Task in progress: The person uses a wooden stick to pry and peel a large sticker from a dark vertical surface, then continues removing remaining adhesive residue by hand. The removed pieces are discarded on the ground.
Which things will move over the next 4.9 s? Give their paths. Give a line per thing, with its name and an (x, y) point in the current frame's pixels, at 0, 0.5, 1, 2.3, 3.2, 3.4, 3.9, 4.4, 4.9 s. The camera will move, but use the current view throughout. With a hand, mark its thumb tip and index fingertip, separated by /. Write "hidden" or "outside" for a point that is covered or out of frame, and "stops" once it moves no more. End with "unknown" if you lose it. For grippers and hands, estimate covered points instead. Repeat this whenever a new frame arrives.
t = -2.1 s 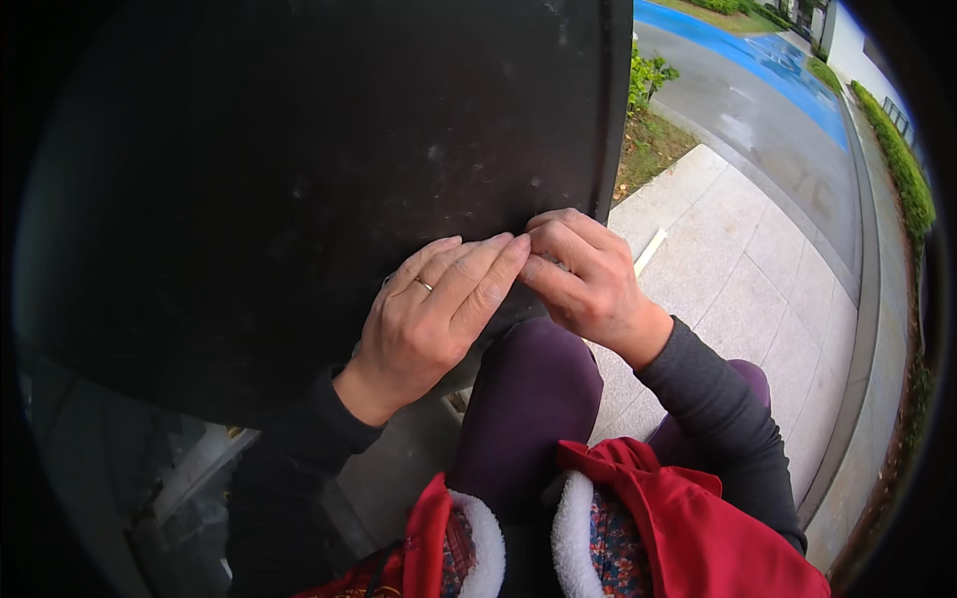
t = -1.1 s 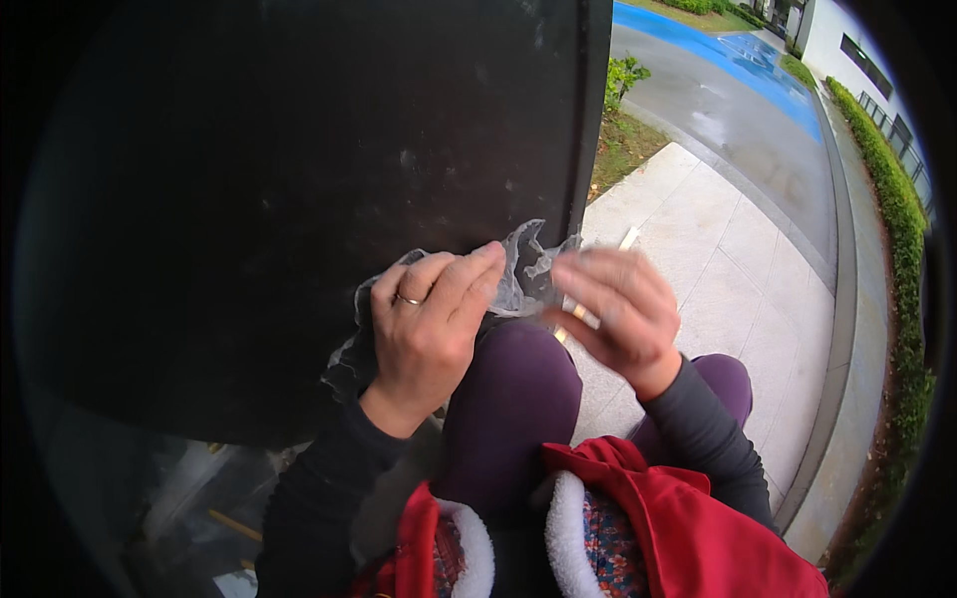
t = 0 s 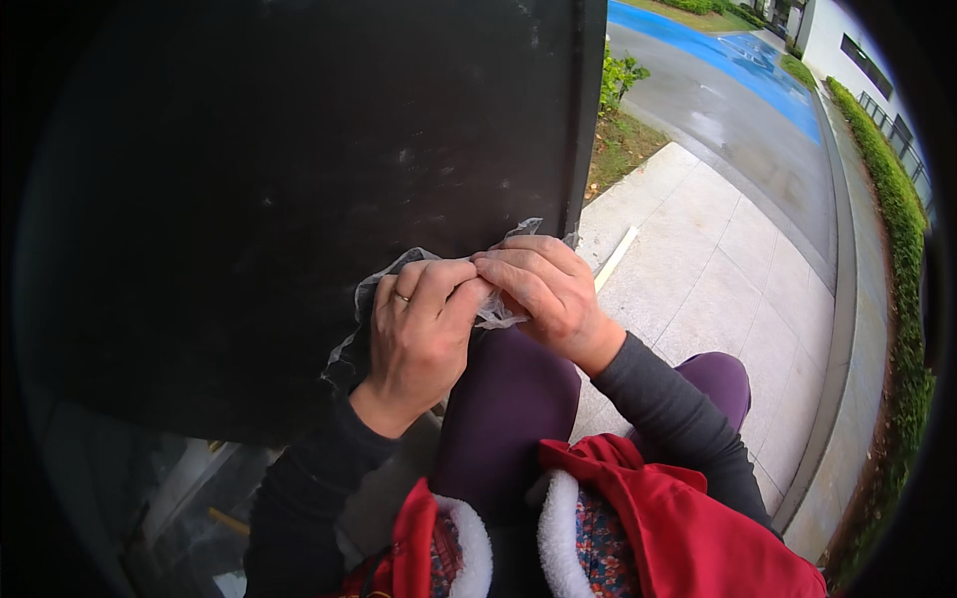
translucent plastic sticker film: (486, 299) (407, 295) (374, 316) (222, 365) (225, 364) (229, 353) (250, 353) (263, 348) (426, 312)
crumpled wad of sticker film: hidden hidden hidden (404, 322) (413, 306) (414, 304) (420, 311) (486, 360) (421, 359)
left hand: (468, 297)/(486, 280) (416, 345)/(436, 327) (390, 373)/(413, 358) (223, 373)/(216, 371) (227, 366)/(216, 359) (229, 357)/(222, 356) (250, 350)/(244, 349) (295, 372)/(288, 374) (237, 448)/(289, 394)
right hand: (493, 291)/(474, 257) (454, 344)/(420, 308) (410, 343)/(388, 310) (238, 381)/(224, 367) (240, 370)/(221, 355) (245, 366)/(228, 354) (257, 346)/(242, 338) (296, 363)/(275, 360) (285, 423)/(263, 396)

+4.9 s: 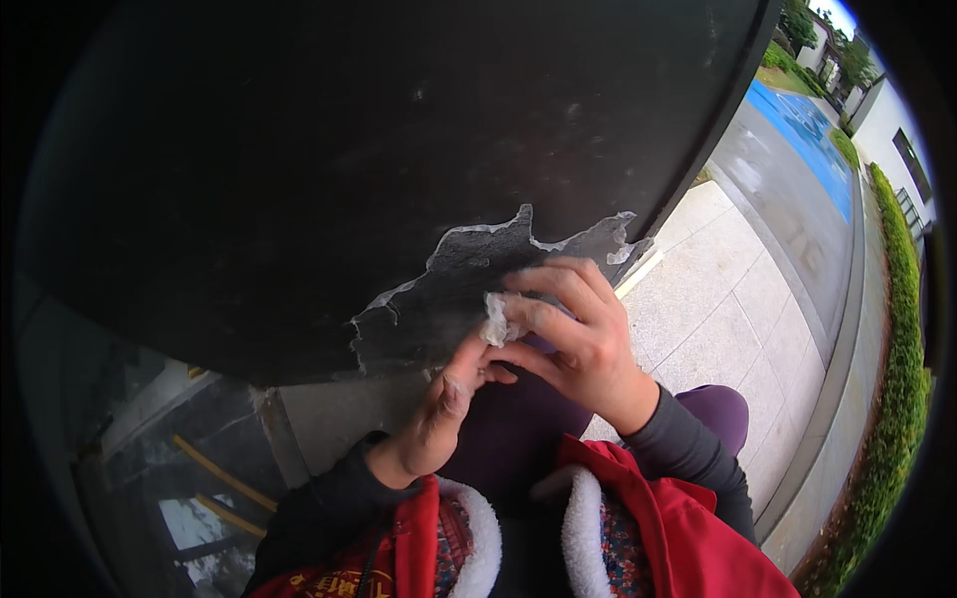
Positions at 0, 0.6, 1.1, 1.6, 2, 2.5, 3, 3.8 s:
crumpled wad of sticker film: (496, 320) (300, 377) (276, 337) (263, 346) (397, 306) stops
left hand: (447, 383)/(505, 308) (301, 389)/(293, 380) (272, 366)/(260, 339) (262, 383)/(255, 347) (368, 357)/(357, 317) (594, 426)/(596, 415) (477, 562)/(483, 560) (658, 424)/(669, 425)
right hand: (502, 349)/(503, 300) (303, 385)/(307, 388) (287, 343)/(283, 337) (275, 353)/(265, 329) (481, 303)/(462, 296) (687, 298)/(695, 277) (588, 405)/(601, 372) (735, 333)/(757, 325)

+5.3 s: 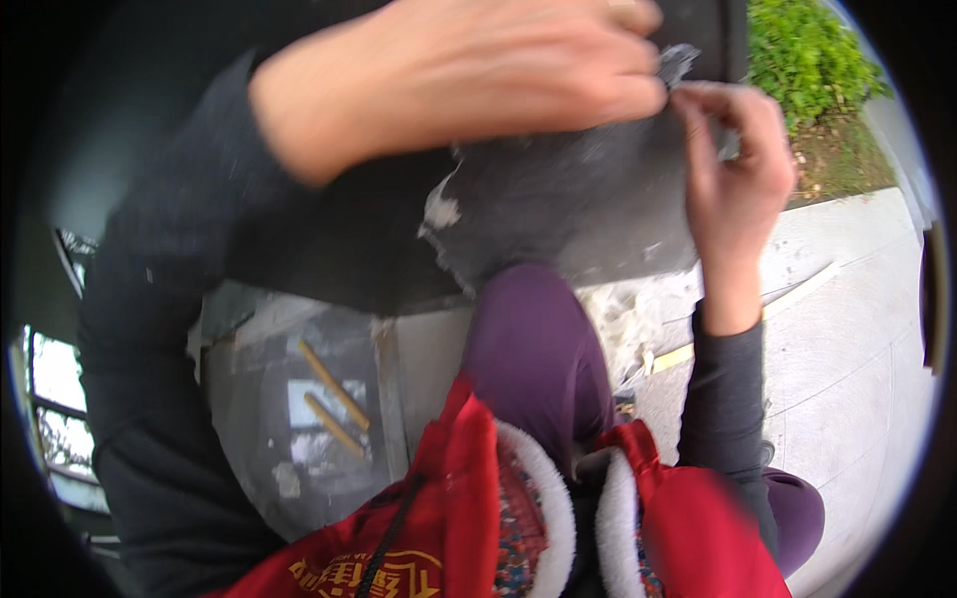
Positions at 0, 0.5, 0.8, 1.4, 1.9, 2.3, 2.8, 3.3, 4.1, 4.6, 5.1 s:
translucent plastic sticker film: (561, 187) (890, 151) hidden (899, 179) (892, 182) (893, 192) (885, 170) (876, 174) (871, 179) (866, 179) (882, 174)

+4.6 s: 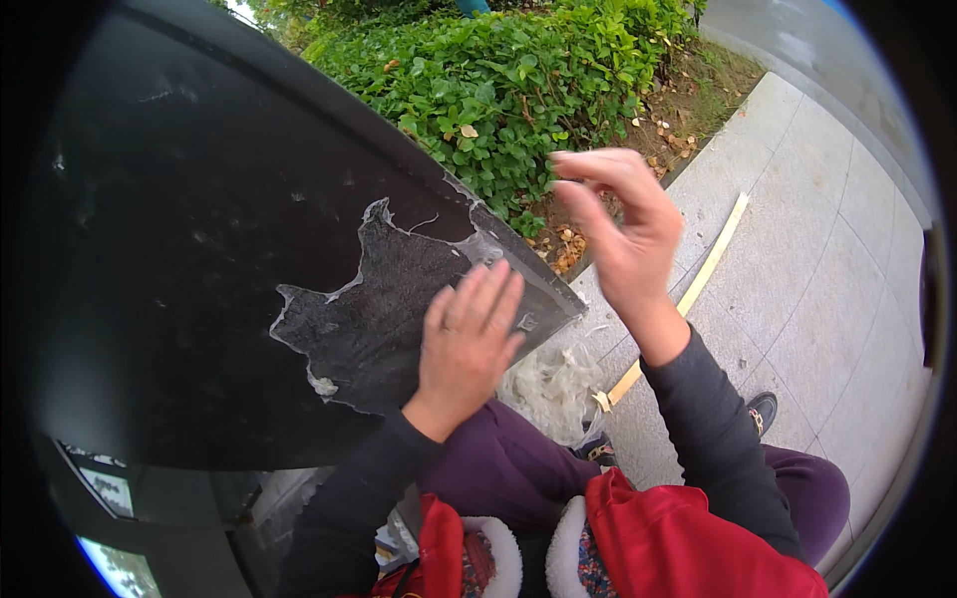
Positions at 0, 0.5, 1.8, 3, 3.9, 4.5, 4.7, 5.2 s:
translucent plastic sticker film: (392, 299) (410, 268) (360, 303) (358, 304) (360, 297) (368, 298) (373, 297) (387, 266)
left hand: (516, 341)/(519, 280) (477, 373)/(497, 327) (415, 381)/(413, 346) (419, 381)/(418, 348) unknown
right hand: (546, 189)/(556, 151) (498, 197)/(517, 187) (410, 198)/(423, 189) (410, 194)/(423, 188) (419, 190)/(422, 197) (463, 209)/(469, 209) (452, 226)/(464, 201) (456, 221)/(462, 216)

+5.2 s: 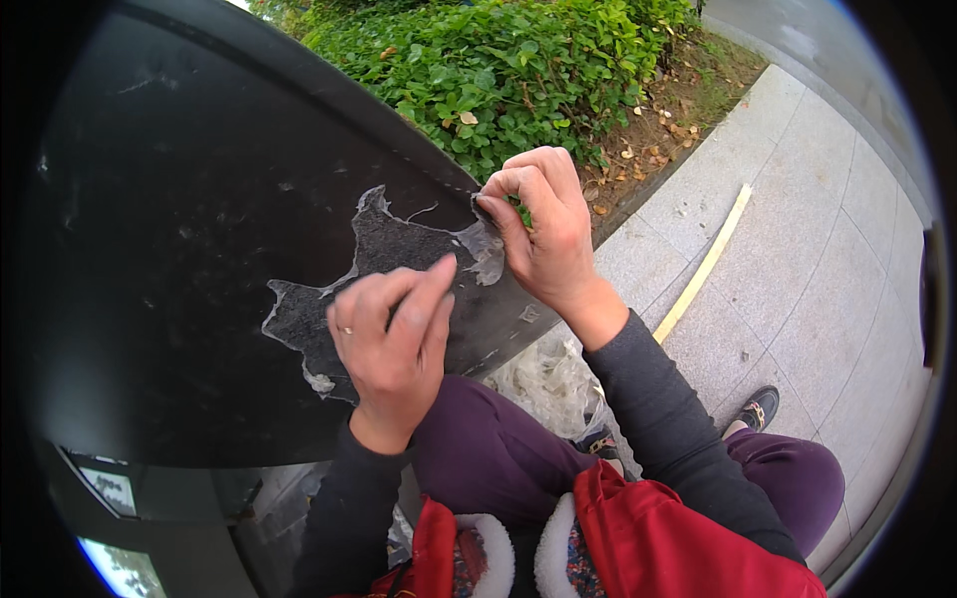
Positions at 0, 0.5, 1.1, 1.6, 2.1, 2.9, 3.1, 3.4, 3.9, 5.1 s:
translucent plastic sticker film: (392, 254) (480, 254) (488, 256) (425, 247) (483, 256) (489, 265) (489, 264) (477, 256) (485, 269) (498, 250)
left hand: (439, 300)/(449, 262) (500, 206)/(511, 189) (521, 222)/(528, 219) (461, 274)/(465, 260) (500, 210)/(522, 196) (577, 194)/(574, 191) (578, 218)/(584, 214) (574, 220)/(598, 203) (617, 205)/(618, 202) (574, 231)/(587, 212)
right hand: (485, 199)/(495, 193) (532, 217)/(545, 198) (544, 209)/(556, 203) (524, 214)/(546, 187) (528, 220)/(546, 216) (587, 225)/(606, 218) (592, 239)/(612, 234) (602, 238)/(626, 224) (604, 222)/(626, 218) (590, 233)/(608, 227)

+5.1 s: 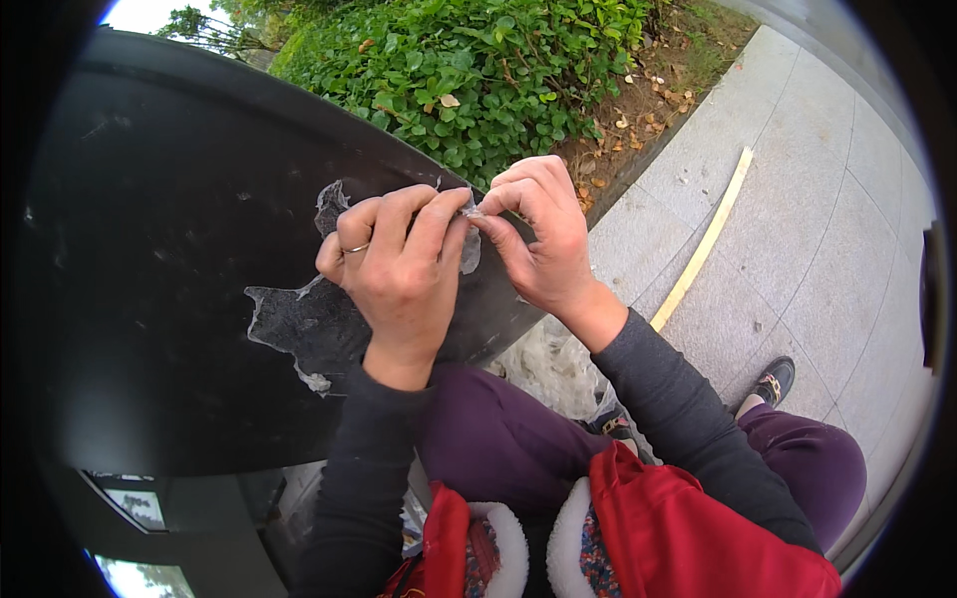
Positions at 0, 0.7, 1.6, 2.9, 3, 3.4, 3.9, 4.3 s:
translucent plastic sticker film: (467, 239) (453, 227) (452, 246) (333, 344) stops
left hand: (455, 221)/(457, 197) (488, 240)/(493, 238) (419, 237)/(419, 233) (199, 465)/(217, 455) (201, 462)/(216, 456) (199, 461)/(210, 457) (199, 466)/(204, 452) (198, 461)/(203, 443)
right hand: (474, 221)/(489, 211) (482, 206)/(497, 218) (455, 230)/(462, 219) (211, 473)/(209, 463) (212, 470)/(209, 460) (208, 459)/(212, 456) (203, 435)/(208, 434) (206, 442)/(207, 439)

